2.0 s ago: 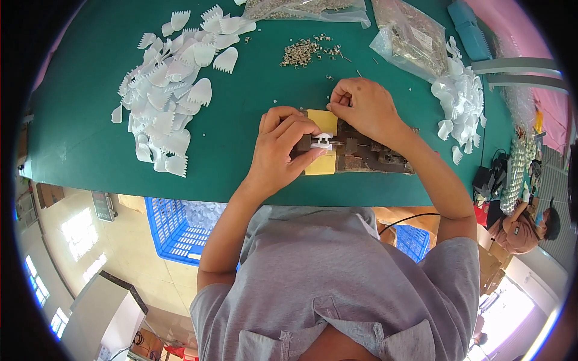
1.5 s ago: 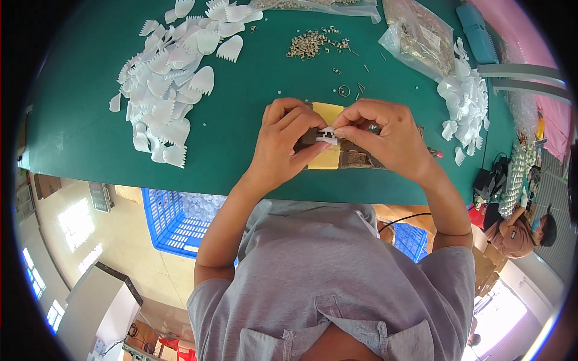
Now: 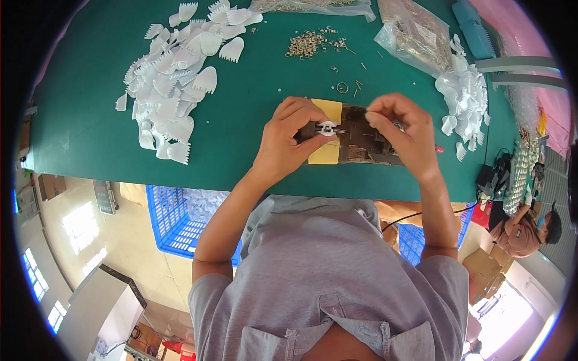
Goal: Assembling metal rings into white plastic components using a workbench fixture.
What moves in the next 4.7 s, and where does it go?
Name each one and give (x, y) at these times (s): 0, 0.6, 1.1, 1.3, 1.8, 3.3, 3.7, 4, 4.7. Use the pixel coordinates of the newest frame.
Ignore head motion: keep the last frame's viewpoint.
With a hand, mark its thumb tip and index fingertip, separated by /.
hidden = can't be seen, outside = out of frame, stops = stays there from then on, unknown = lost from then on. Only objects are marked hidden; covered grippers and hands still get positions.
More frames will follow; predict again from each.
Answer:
white toothed plastic clip half: (205, 80) (205, 80) (205, 80) (205, 80) (209, 83) (325, 152) (329, 145) (329, 142) (327, 137)
white toothed plastic clip half: (449, 124) (449, 124) (449, 124) (449, 124) (449, 124) (446, 120) (414, 99) (325, 109) (321, 123)
left hand: (328, 137)/(322, 122) (325, 135)/(324, 123) (321, 138)/(318, 125) (326, 143)/(322, 124) (209, 94)/(205, 75) (306, 156)/(321, 149) (313, 152)/(325, 144) (318, 151)/(325, 143) (316, 142)/(313, 97)
right hand: (370, 117)/(370, 111) (444, 136)/(438, 130) (465, 119)/(443, 115) (481, 132)/(470, 131) (464, 128)/(453, 129) (445, 125)/(450, 130) (424, 102)/(425, 95) (334, 110)/(332, 101) (330, 126)/(326, 120)

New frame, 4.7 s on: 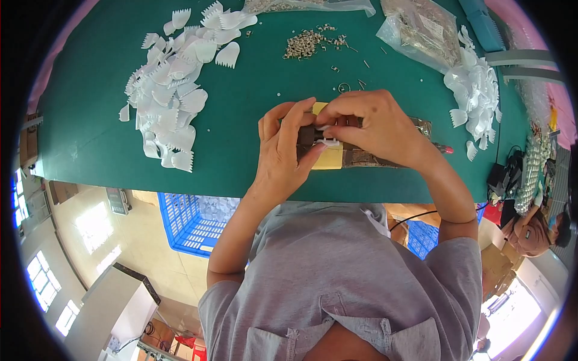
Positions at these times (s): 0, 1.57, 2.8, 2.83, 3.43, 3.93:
left hand: (319, 146)/(313, 102) (324, 145)/(320, 128) stops
right hand: (332, 131)/(328, 124) (355, 115)/(350, 108) (339, 132)/(341, 126) (339, 131)/(342, 126) (339, 69)/(342, 64) (347, 68)/(348, 67)

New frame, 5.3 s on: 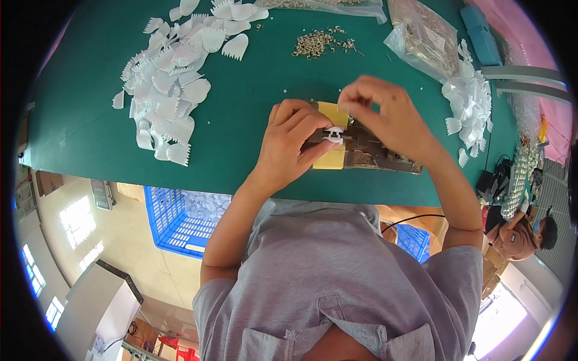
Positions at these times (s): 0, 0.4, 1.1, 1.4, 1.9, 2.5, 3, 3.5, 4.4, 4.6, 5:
red-handled fixture lever: (443, 156) (443, 156) (443, 156) (451, 159) (461, 163) (451, 157) (444, 157) stops
white toothed plastic clip half: (333, 140) (333, 140) (330, 139) (334, 138) (329, 140) (317, 149) (203, 176) (207, 172) hidden hidden hidden
white toothed plastic clip half: (334, 131) (330, 131) (327, 129) (334, 130) (332, 132) (319, 143) hidden hidden hidden hidden hidden
white toothed plastic clip half: (236, 46) (236, 46) (236, 46) (236, 46) (236, 46) (236, 46) (234, 46) (238, 40) (336, 151) (334, 148) (330, 142)
white toothed plastic clip half: (453, 125) (453, 125) (453, 125) (453, 125) (453, 125) (453, 125) (453, 125) (453, 125) (448, 129) (448, 129) (335, 119)
left hand: (331, 143)/(325, 128) (335, 144)/(326, 128) (333, 143)/(324, 127) (332, 141)/(327, 127) (333, 143)/(330, 131) (322, 157)/(317, 138) (238, 51)/(241, 35) (250, 46)/(244, 34) (318, 160)/(333, 147) (318, 157)/(331, 149) (314, 142)/(325, 106)
right hand: (346, 108)/(347, 104) (343, 131)/(344, 127) (338, 130)/(340, 126) (395, 94)/(391, 91) (486, 150)/(473, 150) (484, 138)/(473, 140) (443, 115)/(441, 114) (225, 190)/(206, 161) (448, 125)/(453, 124) (447, 127)/(451, 123) (350, 123)/(335, 106)

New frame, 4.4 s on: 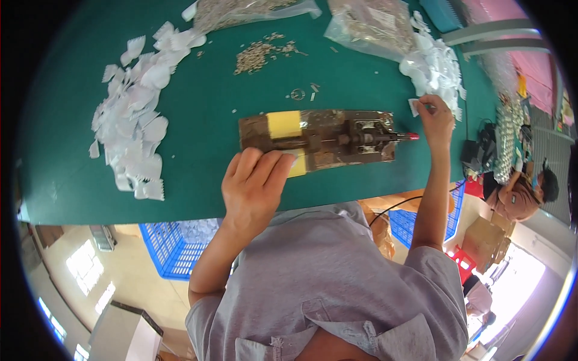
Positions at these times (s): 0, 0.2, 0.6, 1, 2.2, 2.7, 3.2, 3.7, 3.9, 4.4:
white toothed plastic clip half: (294, 159) (291, 157) (284, 151) stops
white toothed plastic clip half: (415, 106) (415, 106) (277, 130) (276, 145) (283, 141) (278, 141) (277, 141) (283, 140) stops
thin metal pin: hidden hidden hidden (296, 55) (296, 55) (296, 55) (296, 55) (296, 55) (302, 54) (293, 145)
left hand: (280, 171)/(289, 156) (280, 168)/(288, 158) (272, 154)/(268, 119) (276, 155)/(274, 113) (283, 152)/(277, 120) (287, 152)/(276, 120) (286, 153)/(275, 118) (286, 150)/(284, 136) stops
right hand: (415, 103)/(421, 100) (415, 104)/(418, 99) (301, 127)/(281, 115) (289, 141)/(285, 131) (303, 93)/(306, 92) (290, 135)/(295, 132) (291, 144)/(295, 141) (304, 84)/(305, 80) (309, 51)/(314, 49) (306, 142)/(307, 134)

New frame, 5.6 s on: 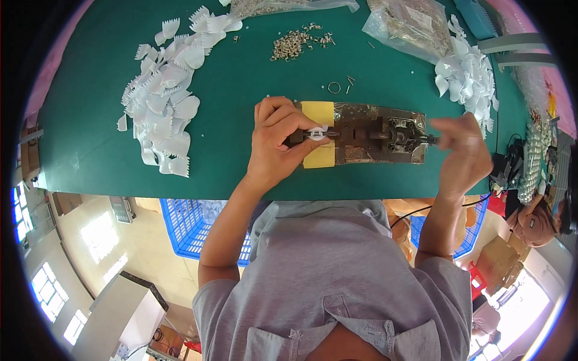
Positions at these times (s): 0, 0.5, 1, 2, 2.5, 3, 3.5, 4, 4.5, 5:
white toothed plastic clip half: (317, 136) (248, 216) hidden hidden hidden hidden hidden hidden hidden hidden
white toothed plastic clip half: (317, 130) (246, 211) hidden hidden hidden hidden hidden hidden hidden hidden
white toothed plastic clip half: (187, 108) (187, 108) (196, 97) (325, 146) (316, 135) (322, 141) (314, 141) (318, 140) stops
white toothed plastic clip half: hidden hidden hidden (321, 116) (320, 127) (325, 128) (314, 131) (318, 129) (324, 129) (324, 129)
left hand: (323, 144)/(313, 132) (253, 219)/(253, 203) (201, 104)/(192, 101) (314, 165)/(325, 149) (312, 157)/(317, 146) (309, 146)/(314, 118) (305, 146)/(312, 108) (307, 146)/(311, 105) (315, 146)/(319, 126) (313, 144)/(315, 126)
right hand: (471, 130)/(443, 125) (471, 125)/(463, 127) (466, 125)/(458, 127) (338, 117)/(334, 113) (334, 134)/(326, 125) (346, 150)/(341, 141) (324, 135)/(322, 126) (333, 139)/(333, 132) (336, 144)/(337, 139) (359, 85)/(362, 83)

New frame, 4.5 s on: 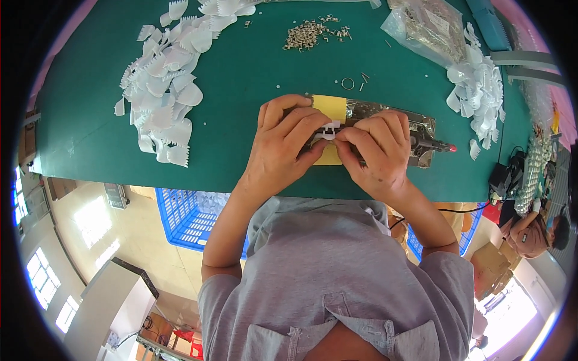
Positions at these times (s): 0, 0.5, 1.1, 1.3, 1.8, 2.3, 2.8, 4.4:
right hand: (343, 142)/(345, 137) (369, 83)/(372, 81) (360, 119)/(364, 111) (348, 132)/(352, 127) (368, 56)/(370, 51) (347, 42)/(353, 40) (353, 48)/(356, 51) (336, 130)/(338, 125)

